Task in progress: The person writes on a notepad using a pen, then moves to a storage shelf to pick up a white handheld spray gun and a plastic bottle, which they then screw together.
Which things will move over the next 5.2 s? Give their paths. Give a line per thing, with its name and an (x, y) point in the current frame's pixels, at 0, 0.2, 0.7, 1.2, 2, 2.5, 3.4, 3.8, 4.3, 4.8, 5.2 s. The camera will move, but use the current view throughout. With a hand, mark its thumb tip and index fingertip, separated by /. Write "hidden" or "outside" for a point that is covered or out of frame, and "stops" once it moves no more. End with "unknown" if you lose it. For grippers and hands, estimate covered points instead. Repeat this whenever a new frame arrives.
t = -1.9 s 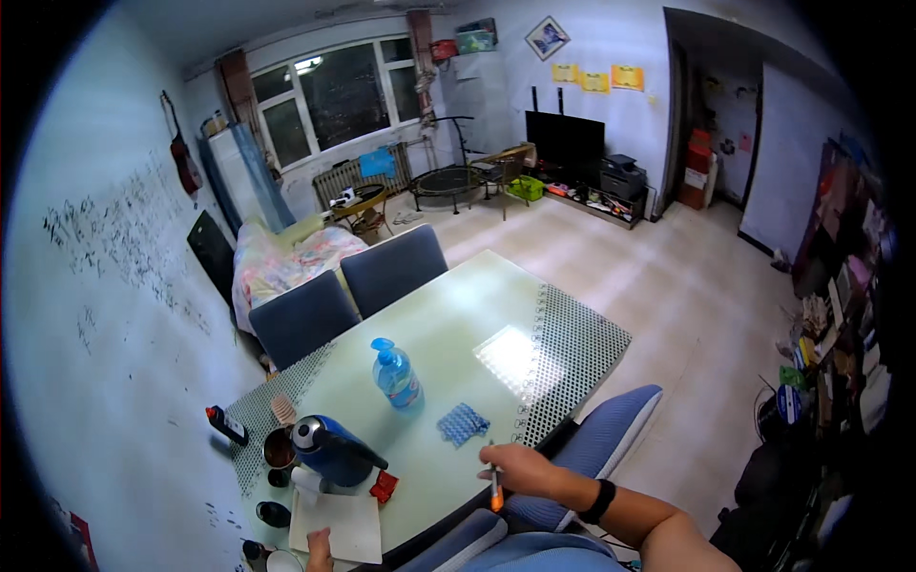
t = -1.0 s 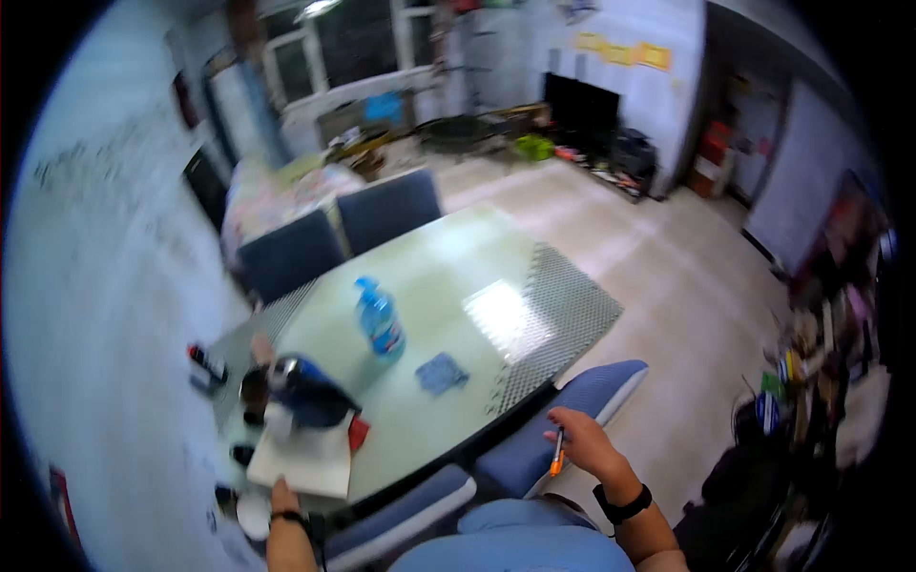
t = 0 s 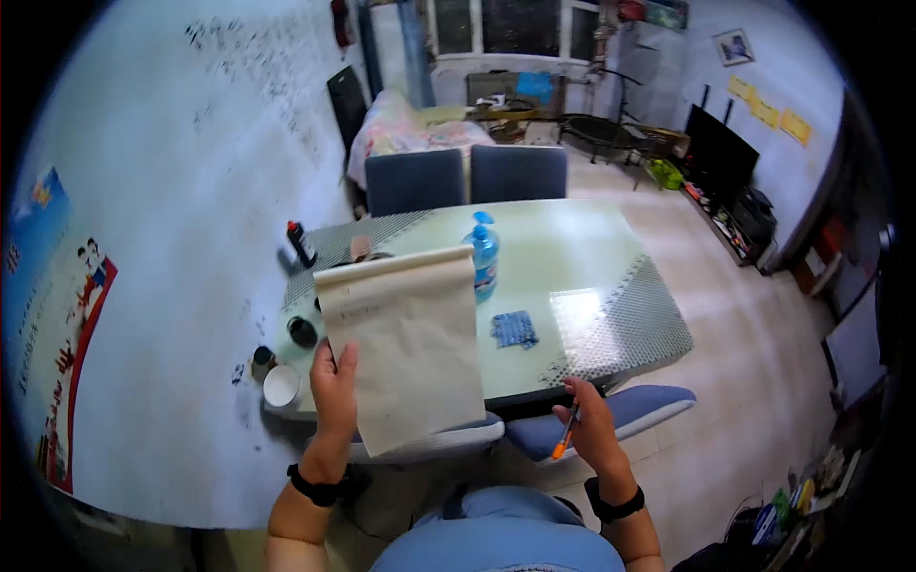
white paper notepad: (406, 347) (527, 391) (702, 479) (721, 458) (739, 361) (756, 332) (755, 277) (743, 254) (751, 256) (759, 252) (761, 256)
orange and black pen: (567, 429) (621, 442) (717, 526) (726, 507) (765, 397) (779, 361) hidden hidden (764, 295) (783, 297) (779, 262)
left hand: (348, 345)/(350, 332) (473, 376)/(473, 362) (702, 453)/(699, 440) (744, 427)/(728, 424) (728, 336)/(721, 347) (744, 311)/(738, 318) (745, 260)/(743, 268) (729, 240)/(729, 249) (752, 219)/(753, 232) (754, 223)/(759, 240) (761, 227)/(764, 248)
right hand: (556, 412)/(568, 382) (603, 429)/(625, 392) (717, 502)/(715, 498) (723, 491)/(726, 485) (761, 385)/(763, 386) (777, 358)/(776, 362) (769, 309)/(769, 308) (755, 282)/(755, 283) (760, 286)/(763, 285) (783, 287)/(785, 288) (774, 254)/(779, 251)

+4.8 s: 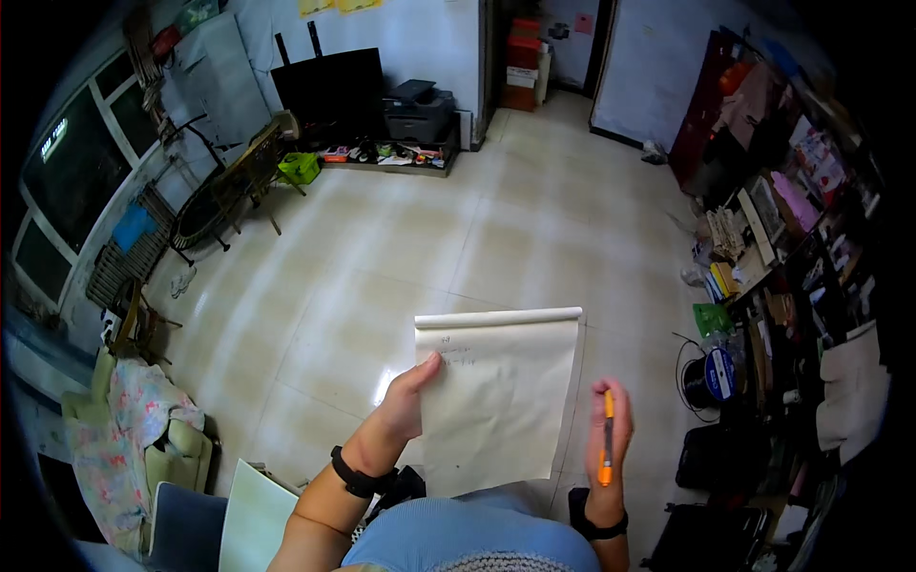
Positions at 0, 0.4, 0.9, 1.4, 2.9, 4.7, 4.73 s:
white paper notepad: (494, 400) (509, 428) (501, 439) (502, 432) (489, 433) (492, 437) (498, 438)
orange and black pen: (608, 438) (568, 465) (538, 482) (535, 472) (521, 475) (543, 471) (552, 472)
left hand: (435, 353)/(474, 352) (459, 378)/(501, 378) (452, 393)/(496, 397) (452, 383)/(499, 390) (438, 390)/(483, 391) (452, 396)/(494, 403) (449, 394)/(495, 403)
right hand: (594, 401)/(598, 384) (541, 431)/(552, 418) (515, 439)/(527, 444) (514, 429)/(524, 435) (504, 430)/(516, 439) (525, 430)/(532, 438) (525, 430)/(533, 439)

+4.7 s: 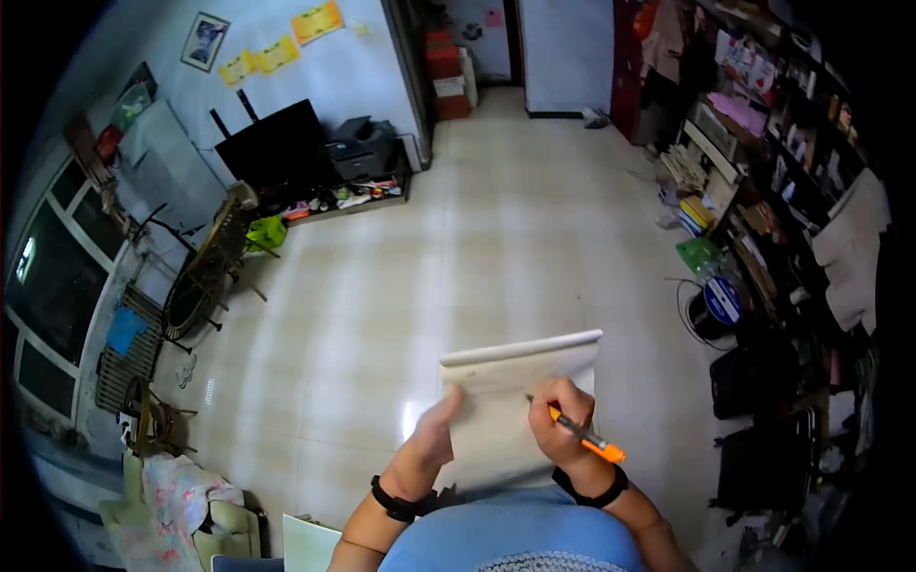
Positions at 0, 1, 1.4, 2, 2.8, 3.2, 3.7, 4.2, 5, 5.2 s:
white paper notepad: (515, 412) (522, 388) (523, 391) (521, 393) (523, 395) (522, 396) (534, 408) (522, 412) stops
orange and black pen: (577, 429) (598, 416) (594, 419) (586, 421) (590, 420) (592, 423) (577, 444) (565, 433) stops
left hand: (456, 382)/(503, 382) (482, 378)/(483, 360) (487, 377)/(471, 352) (480, 376)/(468, 353) (479, 379)/(476, 360) (477, 391)/(493, 377) (491, 411)/(510, 397) (486, 417)/(508, 403) unknown
right hand: (539, 397)/(548, 403) (575, 386)/(588, 391) (572, 389)/(583, 391) (567, 391)/(581, 392) (573, 391)/(581, 381) (575, 395)/(584, 379) (557, 416)/(570, 383) (533, 398)/(537, 391) (531, 398)/(539, 388) (535, 392)/(542, 387)

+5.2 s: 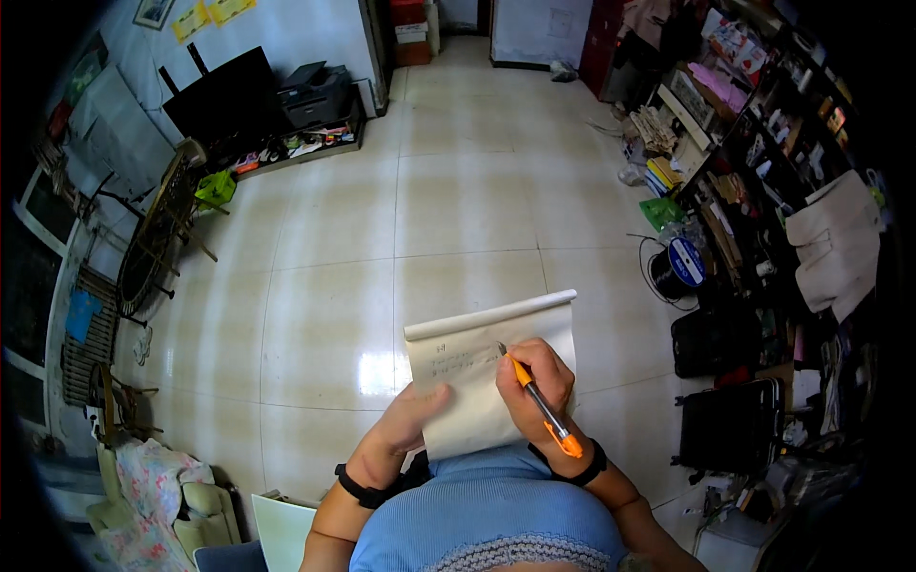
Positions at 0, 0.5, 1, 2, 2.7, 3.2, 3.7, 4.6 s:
white paper notepad: (491, 378) (490, 377) (492, 374) (487, 363) (476, 339) (478, 344) stops
orange and black pen: (541, 400) (545, 404) (554, 407) (584, 387) (554, 383) stops
right hand: (507, 359)/(515, 353) (509, 360)/(518, 355) (518, 366)/(526, 362) (559, 350)/(560, 344) (534, 354)/(550, 347) (532, 353)/(543, 347) (530, 354)/(543, 346) (534, 357)/(549, 350)

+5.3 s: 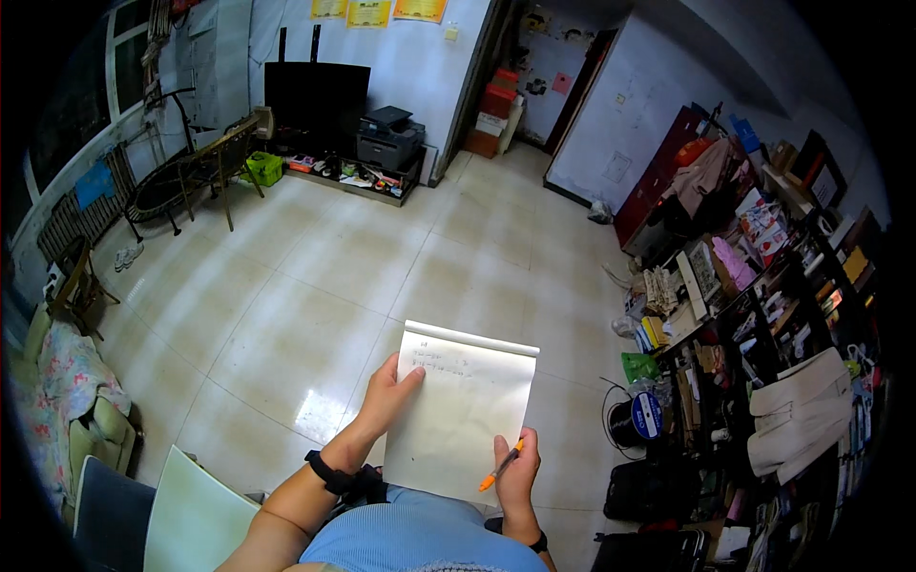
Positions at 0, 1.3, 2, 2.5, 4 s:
white paper notepad: (458, 412) (458, 411) (455, 410) (455, 410) (437, 423)

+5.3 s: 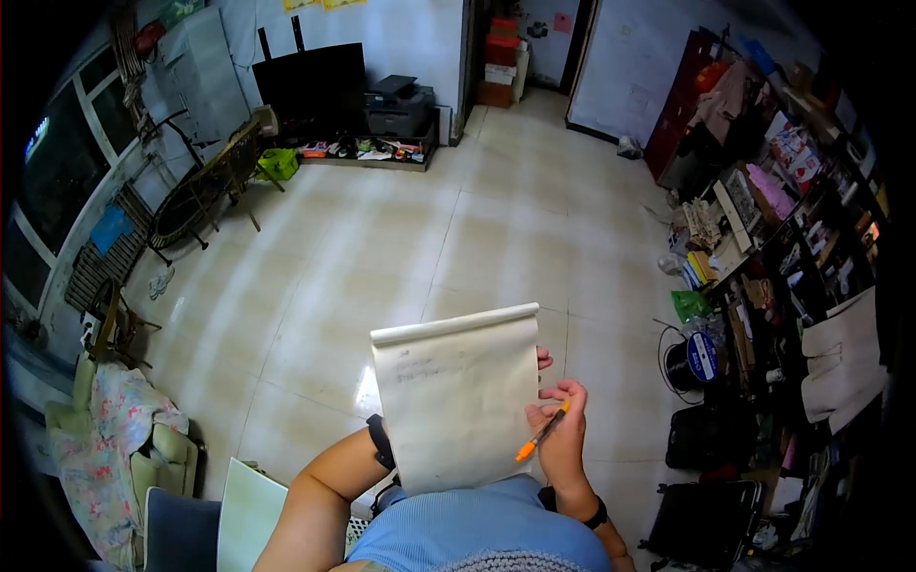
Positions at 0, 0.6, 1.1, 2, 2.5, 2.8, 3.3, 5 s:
white paper notepad: (458, 399) (490, 399) (499, 397) stops
orange and black pen: (545, 430) (551, 439) (574, 442) (565, 426) (557, 430) (554, 426) (555, 426) (568, 434)
left hand: (473, 351)/(520, 347) (437, 364)/(462, 350) (463, 373)/(471, 355) (471, 392)/(480, 377) stops
right hand: (532, 405)/(550, 391) (538, 406)/(552, 399) (565, 406)/(594, 383) (538, 393)/(548, 392) (534, 397)/(541, 399) (532, 394)/(541, 395) (532, 395)/(540, 394) (544, 396)/(552, 399)

